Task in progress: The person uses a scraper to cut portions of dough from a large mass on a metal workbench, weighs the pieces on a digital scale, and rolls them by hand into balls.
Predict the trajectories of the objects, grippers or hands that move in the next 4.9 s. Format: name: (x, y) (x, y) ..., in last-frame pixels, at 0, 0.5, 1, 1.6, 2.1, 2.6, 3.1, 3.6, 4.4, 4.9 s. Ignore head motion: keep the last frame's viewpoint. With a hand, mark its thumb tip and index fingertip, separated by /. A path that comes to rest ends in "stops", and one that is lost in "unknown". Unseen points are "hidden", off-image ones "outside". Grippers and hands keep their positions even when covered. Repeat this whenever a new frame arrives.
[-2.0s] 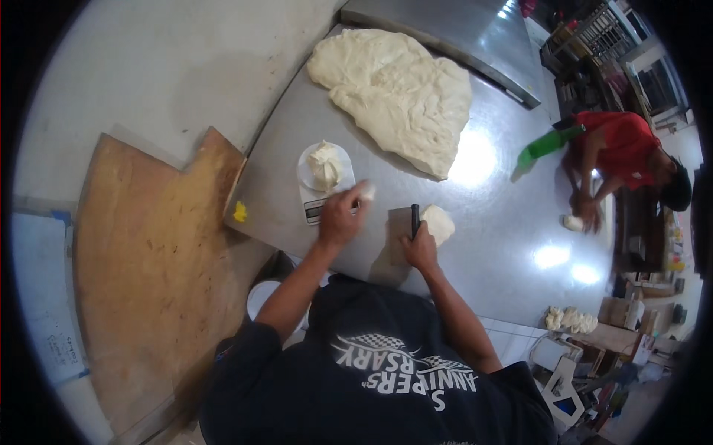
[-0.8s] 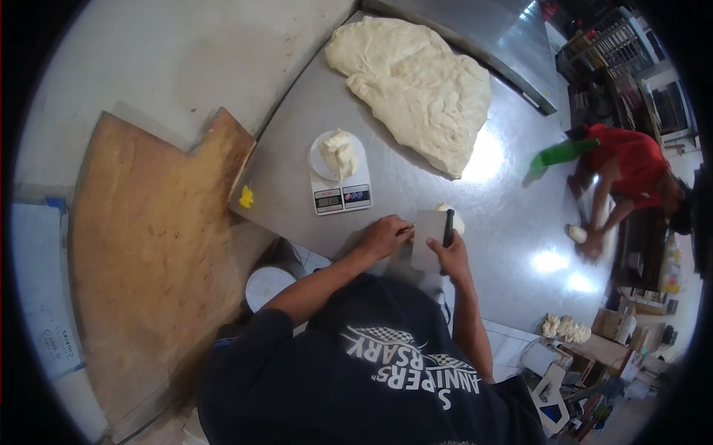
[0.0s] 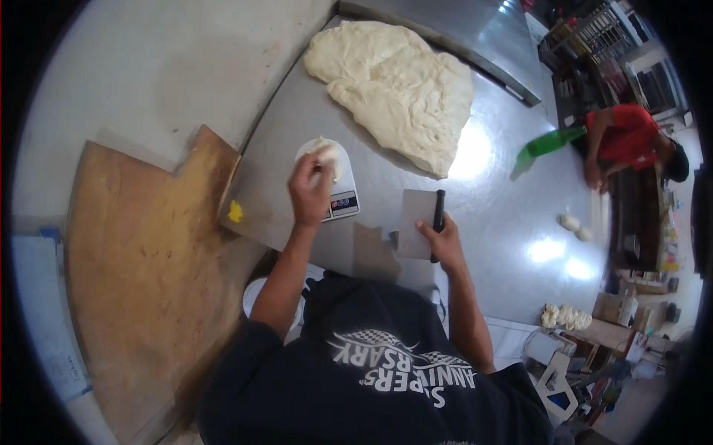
metal dough scraper with black handle: (422, 224) (403, 238) (399, 232) (416, 237) (407, 239) (399, 236) (416, 239) (403, 242) (411, 237) (414, 240)
left hand: (335, 165)/(330, 149) (386, 240)/(386, 231) (325, 163)/(324, 151) (389, 236)/(391, 225) (387, 240)/(386, 232) (333, 169)/(331, 154) (385, 237)/(393, 227) (384, 236)/(382, 232) (374, 227)/(386, 214) (383, 239)/(387, 228)
right hand: (418, 221)/(424, 216) (405, 242)/(419, 236) (397, 237)/(412, 230) (415, 237)/(421, 229) (404, 243)/(417, 237) (397, 240)/(409, 231) (413, 238)/(419, 230) (400, 245)/(414, 239) (407, 237)/(413, 229) (405, 244)/(413, 240)

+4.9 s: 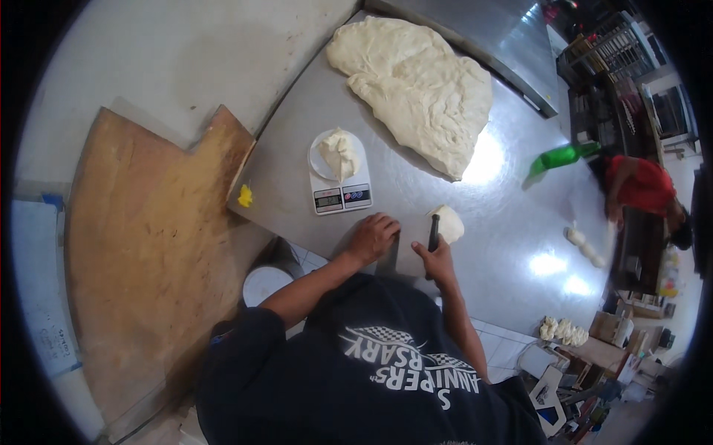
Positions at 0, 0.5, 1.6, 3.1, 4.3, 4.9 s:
metal dough scraper with black handle: (423, 240) (421, 241) (418, 232) (497, 334) (421, 207) (440, 229)
lumpy dough portion: (340, 154) (340, 154) (341, 152) (535, 323) stops
smooth dough portion: (449, 225) (449, 225) (449, 225) (449, 225) (410, 228) (400, 218)
left hand: (393, 237)/(398, 226) (395, 236)/(396, 227) (348, 170)/(334, 135) (496, 316)/(513, 295) (403, 247)/(410, 226) (395, 225)/(398, 207)
right hand: (414, 243)/(422, 240) (413, 245)/(424, 244) (414, 242)/(426, 242) (498, 335)/(498, 337) (427, 224)/(433, 214) (440, 227)/(444, 223)

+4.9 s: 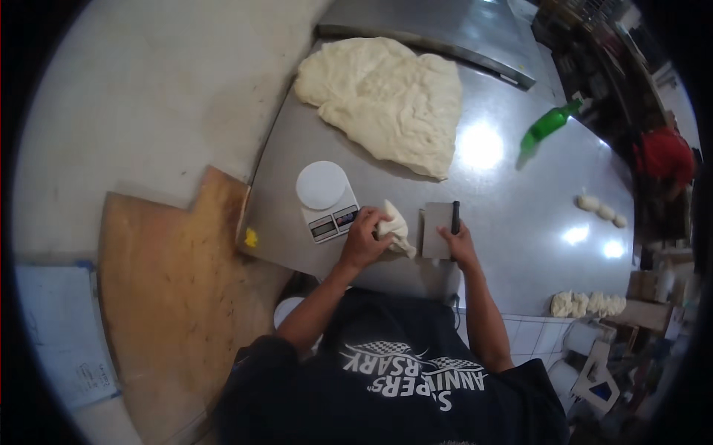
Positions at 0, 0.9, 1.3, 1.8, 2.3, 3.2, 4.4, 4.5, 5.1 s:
metal dough scraper with black handle: (440, 229) (445, 227) (455, 222) (444, 228) (461, 226) (409, 228) (430, 238) (426, 242) (412, 235)
smooth dough portion: (393, 228) (320, 179) (320, 189) (320, 189) (309, 171) (390, 248) (322, 193) stops
left hand: (390, 236)/(387, 218) (341, 189)/(331, 167) (408, 272)/(413, 254) (374, 210)/(354, 184) (316, 170)/(304, 163) (391, 256)/(396, 239) (401, 250)/(402, 240) (400, 250)/(399, 242) (352, 204)/(348, 190)
right hand: (439, 227)/(443, 222) (445, 221)/(445, 220) (454, 218)/(457, 218) (442, 223)/(443, 223) (461, 221)/(460, 218) (409, 244)/(421, 236) (427, 237)/(433, 231) (421, 243)/(430, 235) (409, 243)/(423, 234)

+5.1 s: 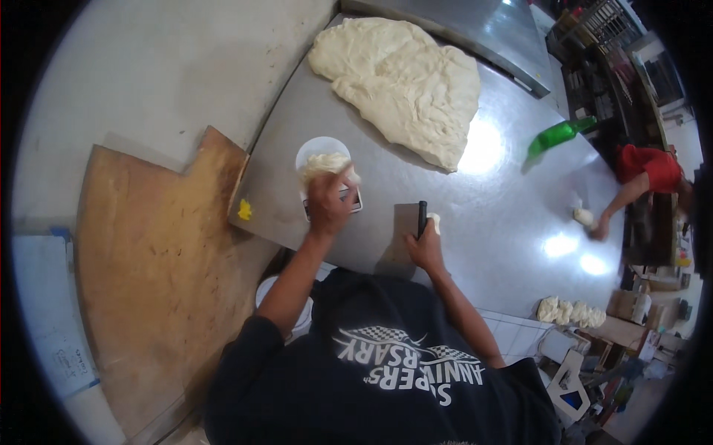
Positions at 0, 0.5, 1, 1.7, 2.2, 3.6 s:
metal dough scraper with black handle: (411, 225) (427, 230) (423, 234) (423, 233) (414, 239) (510, 319)
smooth dough portion: (326, 167) (326, 167) (321, 157) (317, 163) (317, 163) (566, 287)
left hand: (357, 185)/(353, 170) (394, 240)/(403, 226) (328, 151)/(321, 138) (394, 233)/(400, 225) (389, 240)/(392, 229) (564, 288)/(578, 281)
right hand: (407, 232)/(422, 225) (424, 229)/(430, 223) (419, 231)/(426, 225) (420, 235)/(427, 229) (412, 241)/(421, 234) (511, 322)/(510, 323)

